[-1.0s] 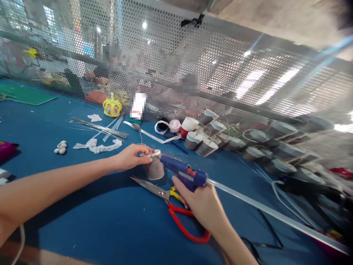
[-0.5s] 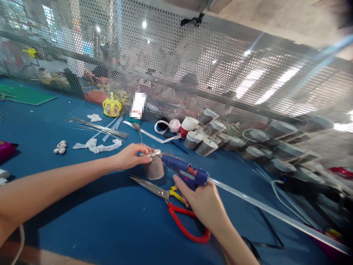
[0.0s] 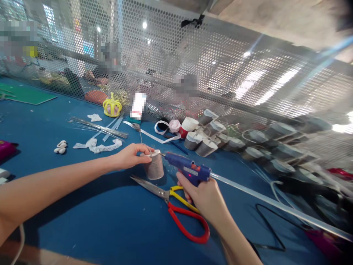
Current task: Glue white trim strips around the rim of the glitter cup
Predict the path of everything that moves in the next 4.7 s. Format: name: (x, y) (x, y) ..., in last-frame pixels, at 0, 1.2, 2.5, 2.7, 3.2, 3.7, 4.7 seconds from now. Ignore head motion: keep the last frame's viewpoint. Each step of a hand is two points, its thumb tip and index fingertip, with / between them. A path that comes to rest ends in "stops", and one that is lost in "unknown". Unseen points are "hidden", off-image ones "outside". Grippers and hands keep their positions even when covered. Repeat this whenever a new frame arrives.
silver glitter cup: (155, 167) (155, 165) (154, 168) (155, 171) (155, 170) (155, 173) (152, 176)
blue hot glue gun: (190, 169) (201, 159) (164, 153) stops
left hand: (151, 159)/(148, 161) (150, 160)/(149, 161) (152, 160)/(148, 161) (153, 160)/(148, 162) (152, 160)/(148, 161) (152, 160)/(149, 163) (154, 170)/(148, 166)
right hand: (179, 173)/(180, 184) (188, 164)/(186, 169) (169, 149)/(168, 152) (172, 155)/(170, 157) (172, 155)/(169, 158) (171, 156)/(175, 162) (162, 162)/(164, 166)

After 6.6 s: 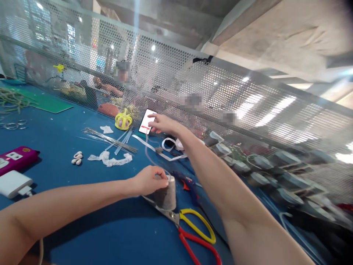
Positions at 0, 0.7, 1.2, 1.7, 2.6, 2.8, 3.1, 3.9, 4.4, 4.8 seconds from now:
silver glitter cup: (167, 194) (168, 191) (168, 191) (166, 184) (166, 186) stops
blue hot glue gun: (186, 183) (190, 185) (209, 179) (205, 185) (199, 196) (200, 196) (200, 194) (201, 197) (203, 196) (207, 195)
left hand: (167, 183)/(166, 184) (166, 183)/(163, 186) (164, 183)/(162, 186) (163, 177)/(160, 180) stops
right hand: (150, 124)/(149, 119) (188, 190)/(191, 193) (196, 185)/(197, 185) unknown

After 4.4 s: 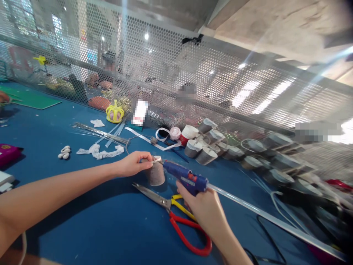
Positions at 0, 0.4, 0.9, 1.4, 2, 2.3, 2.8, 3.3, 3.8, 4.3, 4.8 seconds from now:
blue hot glue gun: (188, 177) (190, 175) (188, 178) (193, 174) (189, 177) (192, 173) (192, 173) (192, 173) (188, 177) (191, 172) (192, 162)
right hand: (181, 188)/(176, 185) (182, 181)/(180, 186) (182, 186)/(178, 185) (181, 180)/(184, 191) (179, 181)/(181, 189) (181, 178)/(184, 191) (181, 177)/(184, 190) (180, 179)/(183, 190) (180, 187)/(176, 187) (179, 177)/(182, 190) (184, 167)/(186, 172)

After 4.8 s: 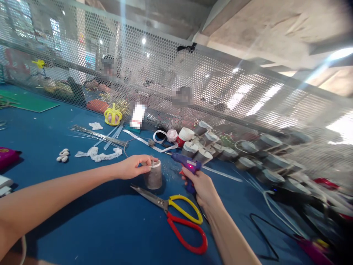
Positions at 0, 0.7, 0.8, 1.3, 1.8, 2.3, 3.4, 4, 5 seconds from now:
silver glitter cup: (153, 175) (151, 176) (149, 178) (155, 178) (158, 187) (158, 189) (154, 189) (151, 187) (150, 188)
blue hot glue gun: (188, 163) (180, 164) (178, 165) (169, 165) stops
left hand: (151, 168)/(147, 171) (149, 172)/(149, 175) (148, 171)/(149, 174) (153, 166)/(149, 170) (156, 172)/(152, 175) (153, 172)/(151, 175) (153, 180)/(151, 176) (157, 180)/(151, 178) (153, 178)/(151, 178)
right hand: (181, 168)/(182, 173) (160, 156)/(159, 162) (153, 157)/(151, 165) (172, 161)/(171, 161) (175, 168)/(174, 171) (175, 170)/(175, 176) (167, 173)/(171, 177) (163, 174)/(167, 178) (160, 176)/(163, 180)

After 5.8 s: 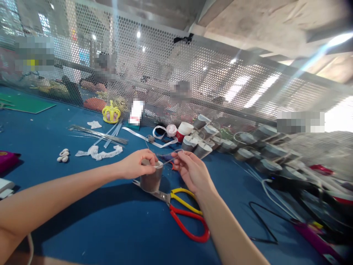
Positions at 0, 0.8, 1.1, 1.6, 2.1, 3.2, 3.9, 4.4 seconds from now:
silver glitter cup: (151, 178) (157, 180) (154, 171) (153, 172) (154, 172) (153, 168) stops
blue hot glue gun: (172, 158) (172, 158) (172, 158) (175, 163) (175, 162) (183, 168) (179, 171) (182, 168)
left hand: (154, 169)/(151, 170) (157, 170)/(154, 168) (154, 164)/(152, 164) (153, 165)/(151, 166) (153, 166)/(151, 167) (152, 159)/(148, 162) stops
right hand: (177, 151)/(180, 154) (139, 131)/(137, 128) (171, 146)/(172, 149) (177, 168)/(180, 166) (177, 166)/(179, 170) (177, 182)/(173, 178) (174, 180)/(171, 184) (177, 182)/(173, 180)

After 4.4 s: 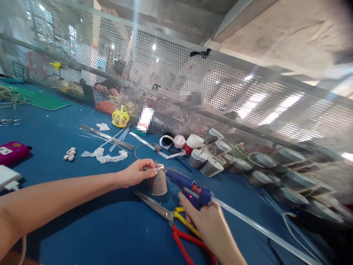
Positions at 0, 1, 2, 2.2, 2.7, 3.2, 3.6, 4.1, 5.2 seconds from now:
silver glitter cup: (158, 181) (157, 181) (157, 182) (157, 183) (158, 184) (158, 184) (159, 186) (160, 190) (164, 196)
blue hot glue gun: (191, 187) (191, 187) (192, 188) (190, 190) (193, 183) (195, 176) (184, 179) hidden (179, 174)
left hand: (158, 172)/(152, 174) (160, 172)/(153, 174) (161, 173)/(152, 174) (161, 173)/(152, 175) (161, 174)/(152, 175) (158, 178)/(152, 178) (157, 180)/(154, 181) (161, 182)/(155, 184) (166, 182)/(160, 185)
right hand: (183, 200)/(178, 197) (181, 195)/(179, 204) (179, 195)/(182, 206) (178, 196)/(182, 205) (182, 189)/(185, 203) (190, 178)/(192, 189) (183, 179)/(190, 189) (159, 164)/(159, 173) (181, 179)/(177, 177)

